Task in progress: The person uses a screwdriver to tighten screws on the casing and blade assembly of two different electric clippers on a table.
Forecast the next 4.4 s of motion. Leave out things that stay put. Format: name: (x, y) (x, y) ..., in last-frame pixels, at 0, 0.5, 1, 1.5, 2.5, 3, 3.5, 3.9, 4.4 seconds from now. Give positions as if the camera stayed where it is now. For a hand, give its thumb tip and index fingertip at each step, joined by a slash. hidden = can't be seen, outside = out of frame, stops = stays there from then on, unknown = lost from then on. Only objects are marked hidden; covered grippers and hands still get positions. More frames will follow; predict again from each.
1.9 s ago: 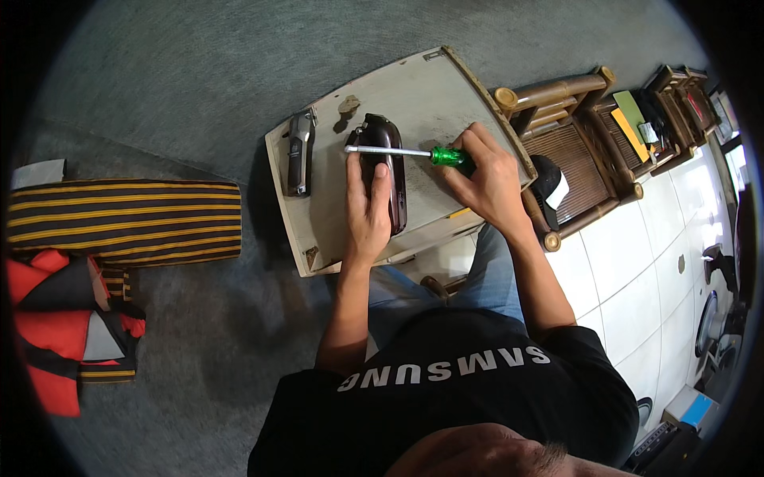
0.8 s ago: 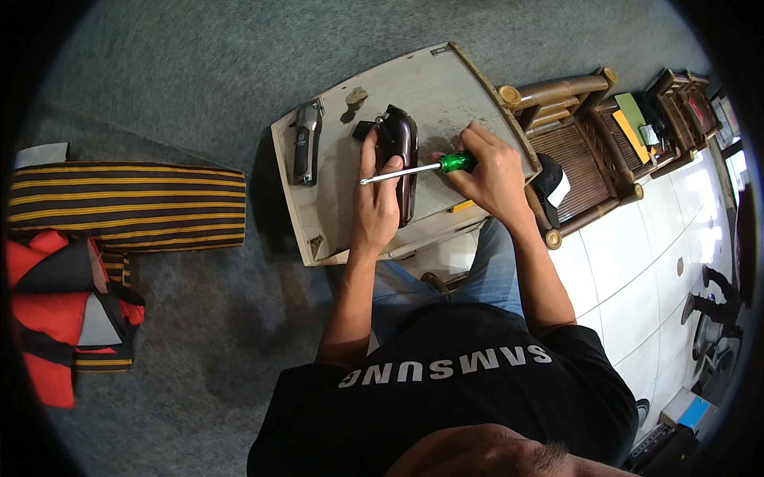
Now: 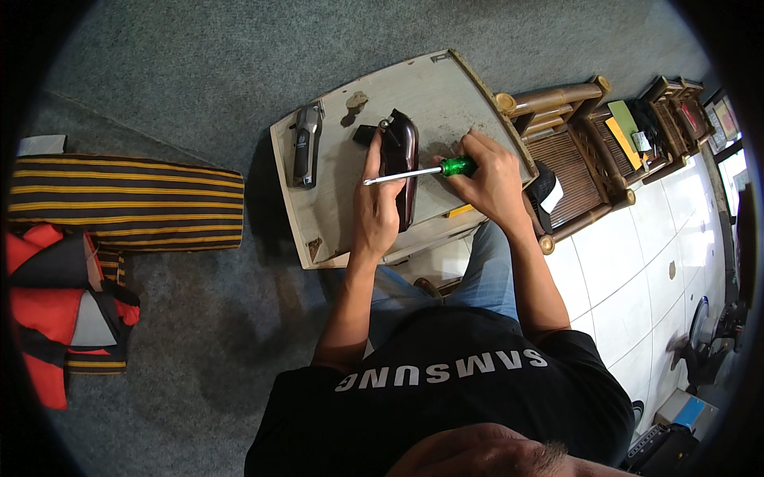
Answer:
left hand: (393, 173)/(379, 131) (378, 169)/(367, 134) (381, 162)/(370, 131) (376, 170)/(363, 141) (366, 179)/(361, 136) (381, 176)/(366, 133) (377, 163)/(361, 130) (378, 158)/(362, 130) (384, 158)/(366, 131)

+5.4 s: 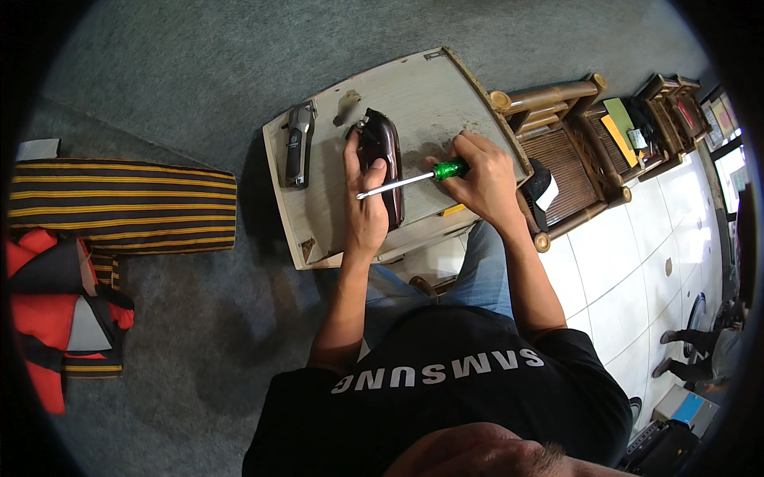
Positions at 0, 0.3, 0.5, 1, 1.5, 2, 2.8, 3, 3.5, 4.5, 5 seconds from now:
maroon and black hair clipper: (387, 166) (387, 165) (388, 165) (390, 165) (390, 161) (387, 162) (387, 164) (388, 163) (381, 165) (374, 158) (371, 161)

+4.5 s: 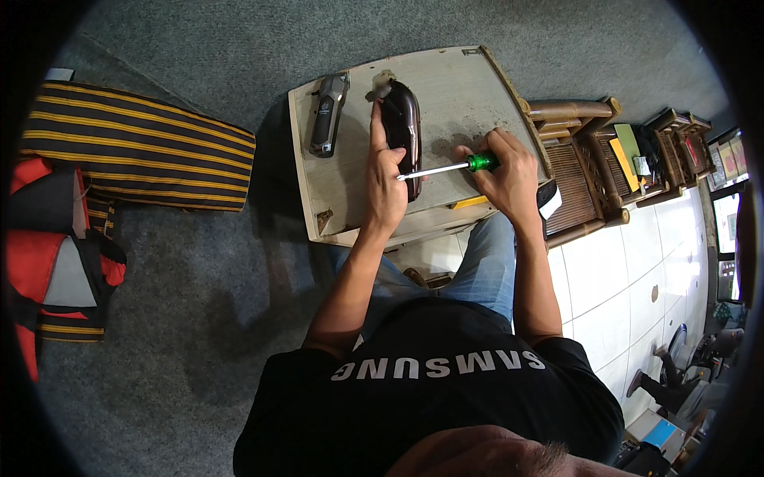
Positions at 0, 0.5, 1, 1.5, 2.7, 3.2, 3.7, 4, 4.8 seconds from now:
maroon and black hair clipper: (403, 138) (401, 141) (404, 142) (406, 141) (410, 143) (410, 143) (413, 147) stops
left hand: (391, 150)/(381, 104) (395, 136)/(381, 103) (405, 134)/(391, 104) (407, 135)/(386, 102) (415, 135)/(383, 100) (414, 135)/(384, 99) (410, 138)/(389, 104) (404, 139)/(391, 106) (412, 129)/(398, 112)

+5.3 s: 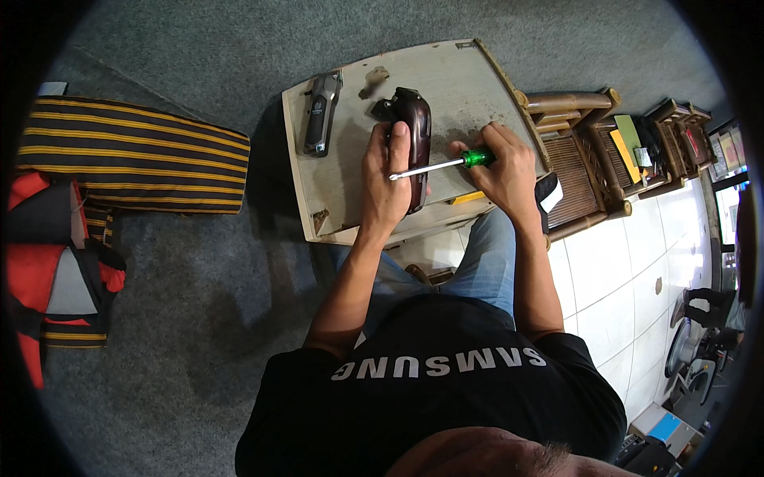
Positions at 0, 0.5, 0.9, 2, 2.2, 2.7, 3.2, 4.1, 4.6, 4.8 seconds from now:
maroon and black hair clipper: (414, 148) (405, 147) (396, 148) (403, 147) (405, 147) (393, 151) (397, 151) (396, 151) (394, 150) (384, 149)
green-handled screwdriver: (458, 161) (457, 161) (457, 162) (458, 162) (458, 162) (457, 162) (458, 162) (458, 162) (459, 164) (474, 156)
left hand: (400, 122)/(411, 134) (374, 128)/(408, 128) (355, 132)/(399, 124) (392, 124)/(394, 120) (396, 124)/(392, 120) (357, 135)/(400, 130) (365, 133)/(405, 131) (359, 135)/(406, 137) (373, 127)/(398, 128) (369, 122)/(380, 124)

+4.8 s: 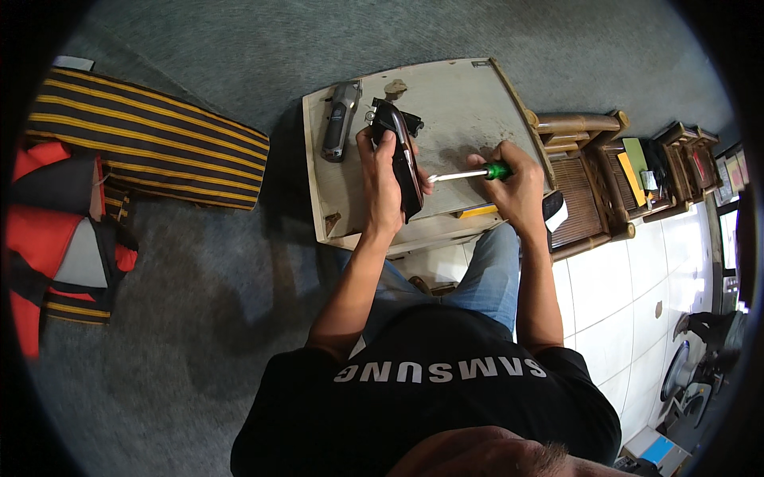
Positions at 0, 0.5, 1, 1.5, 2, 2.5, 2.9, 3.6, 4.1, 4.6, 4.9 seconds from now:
maroon and black hair clipper: (399, 159) (381, 181) (391, 189) stops
green-handled screwdriver: (483, 172) (500, 127) (482, 124) (504, 136) (495, 150) (491, 151) (496, 149) (491, 154) (486, 152) stops
left hand: (387, 132)/(396, 135) (390, 152)/(383, 148) (416, 162)/(397, 148) (427, 162)/(407, 150) (427, 161)/(405, 152) (426, 161)/(405, 152) (426, 163)/(404, 150) stops
right hand: (473, 162)/(500, 169) (517, 149)/(511, 141) (521, 130)/(515, 125) (556, 132)/(539, 133) (549, 144)/(533, 142) (545, 146)/(531, 141) (546, 150)/(550, 140) (545, 163)/(550, 153) (532, 165)/(549, 149) (521, 170)/(549, 149) (515, 176)/(547, 151)

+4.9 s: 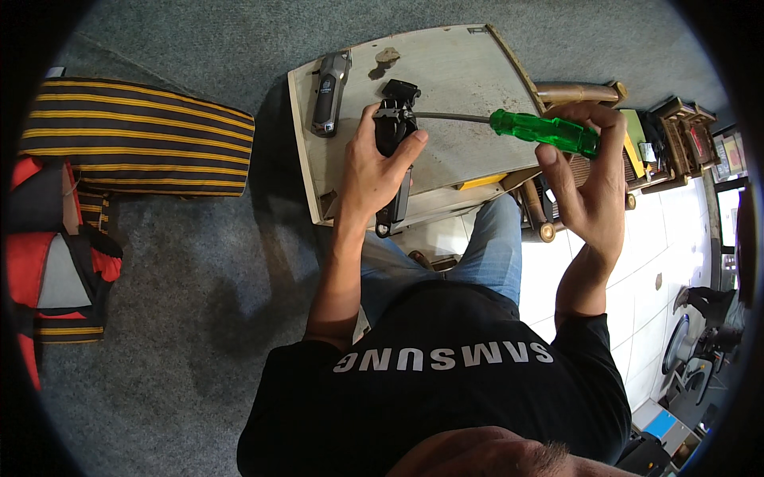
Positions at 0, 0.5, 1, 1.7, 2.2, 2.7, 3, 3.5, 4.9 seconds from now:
maroon and black hair clipper: (394, 165) (393, 164) (393, 165) (393, 164) (392, 164) (394, 163) (394, 165) (390, 162) (420, 137)
green-handled screwdriver: (492, 120) (489, 122) (491, 118) (489, 117) (490, 121) (489, 124) (489, 127) (493, 115) (444, 134)
left hand: (425, 134)/(403, 114) (423, 134)/(402, 112) (424, 135)/(402, 114) (423, 133)/(404, 115) (423, 133)/(404, 113) (424, 134)/(404, 114) (425, 136)/(406, 114) (411, 122)/(390, 115) (382, 113)/(408, 99)
right hand: (530, 145)/(561, 118) (527, 139)/(560, 118) (531, 135)/(564, 111) (526, 133)/(564, 107) (514, 140)/(563, 137) (545, 153)/(580, 104) (532, 136)/(560, 128) (542, 135)/(554, 113) (423, 167)/(422, 139)

